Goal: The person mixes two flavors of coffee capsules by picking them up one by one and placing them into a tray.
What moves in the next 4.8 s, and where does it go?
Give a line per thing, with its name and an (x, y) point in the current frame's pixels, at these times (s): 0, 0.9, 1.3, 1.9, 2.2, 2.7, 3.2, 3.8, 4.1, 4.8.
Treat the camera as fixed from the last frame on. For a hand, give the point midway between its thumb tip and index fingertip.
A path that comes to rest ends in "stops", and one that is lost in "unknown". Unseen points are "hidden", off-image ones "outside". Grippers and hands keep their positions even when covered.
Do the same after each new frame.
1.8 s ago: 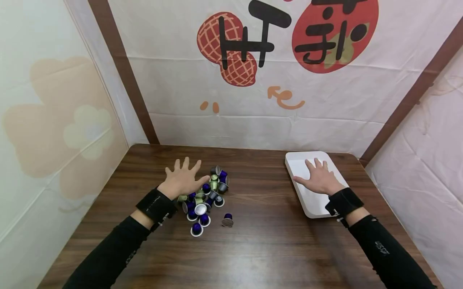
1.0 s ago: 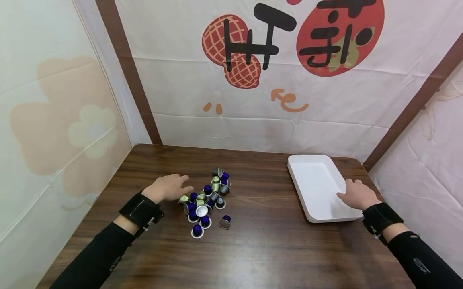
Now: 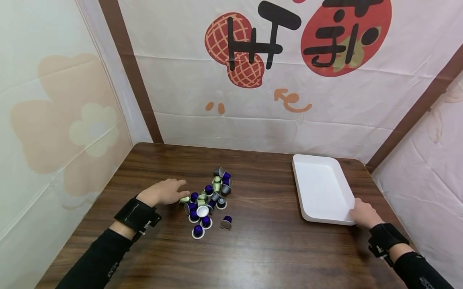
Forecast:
white rectangular tray: (323, 189) (312, 196) (300, 199) (290, 204) (286, 207) (283, 209) (279, 210) stops
light green coffee capsule: (184, 200) (184, 200) (184, 200) (187, 197) (187, 196) (187, 191) (208, 182) (244, 183) (258, 183) hidden
left hand: (179, 188) (179, 190) (179, 192) (182, 194) (183, 195) (181, 189) (202, 184) (234, 184) (249, 185) (252, 189)
right hand: (345, 208) (333, 217) (321, 218) (311, 222) (307, 224) (304, 227) (300, 228) stops

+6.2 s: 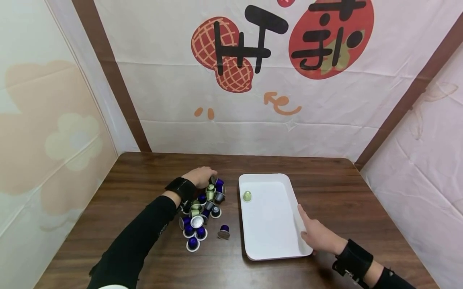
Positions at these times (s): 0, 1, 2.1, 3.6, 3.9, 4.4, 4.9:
gray coffee capsule: (213, 179) (188, 181) (228, 190) (256, 221) stops
left hand: (202, 177) (183, 181) (219, 192) (246, 203) (230, 197) (188, 201) (180, 208)

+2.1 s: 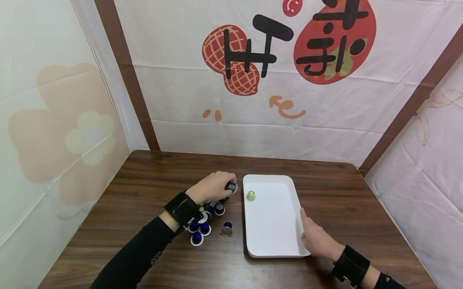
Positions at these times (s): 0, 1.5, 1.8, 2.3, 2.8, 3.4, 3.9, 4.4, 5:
gray coffee capsule: (232, 188) (258, 219) stops
dark blue coffee capsule: (192, 204) (192, 204) (192, 204) (192, 204) (192, 200) (194, 195) (208, 192) (234, 193) (253, 197)
left hand: (224, 189) (250, 201) (234, 194) (194, 197) (186, 204) (188, 196) (203, 193) (226, 194) (243, 199)

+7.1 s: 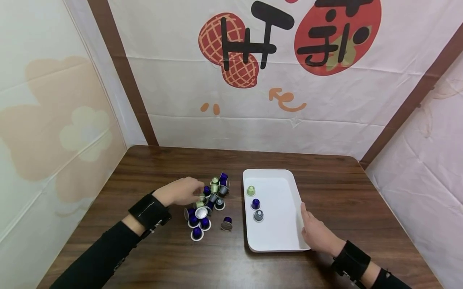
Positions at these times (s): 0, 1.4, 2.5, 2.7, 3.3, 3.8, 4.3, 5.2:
dark blue coffee capsule: (190, 213) (184, 205) (238, 199) (250, 205) (269, 217) (275, 221) (271, 231) (271, 231)
left hand: (192, 197) (179, 209) (230, 202) (241, 207) (258, 219) (266, 223) (267, 227) (227, 182)

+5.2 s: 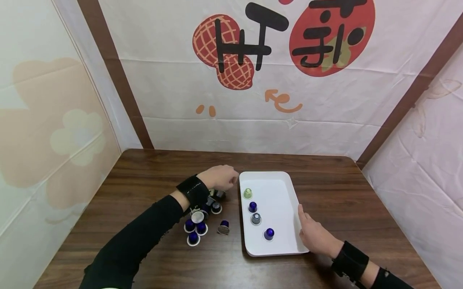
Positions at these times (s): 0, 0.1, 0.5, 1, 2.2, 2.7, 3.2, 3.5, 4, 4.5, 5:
dark blue coffee capsule: (220, 180) (220, 180) (220, 180) (221, 181) (243, 194) (260, 206) (272, 216) (273, 220) (271, 225) stops
left hand: (223, 184) (219, 182) (214, 178) (212, 181) (234, 197) (251, 210) (262, 220) (263, 223) (260, 220) (234, 195) (222, 186)

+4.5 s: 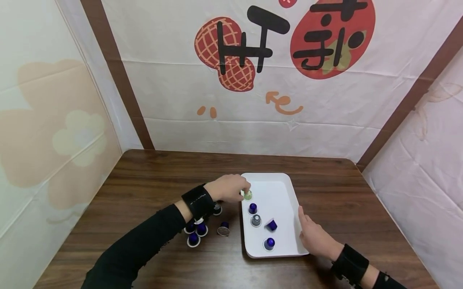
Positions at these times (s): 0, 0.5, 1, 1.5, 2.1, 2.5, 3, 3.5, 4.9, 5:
dark blue coffee capsule: hidden hidden hidden (230, 185) (241, 186) (255, 192) (267, 203) (272, 208) stops
left hand: (235, 196) (222, 187) (219, 189) (221, 187) (235, 188) (247, 194) (257, 204) (260, 204) (212, 196) (212, 197)

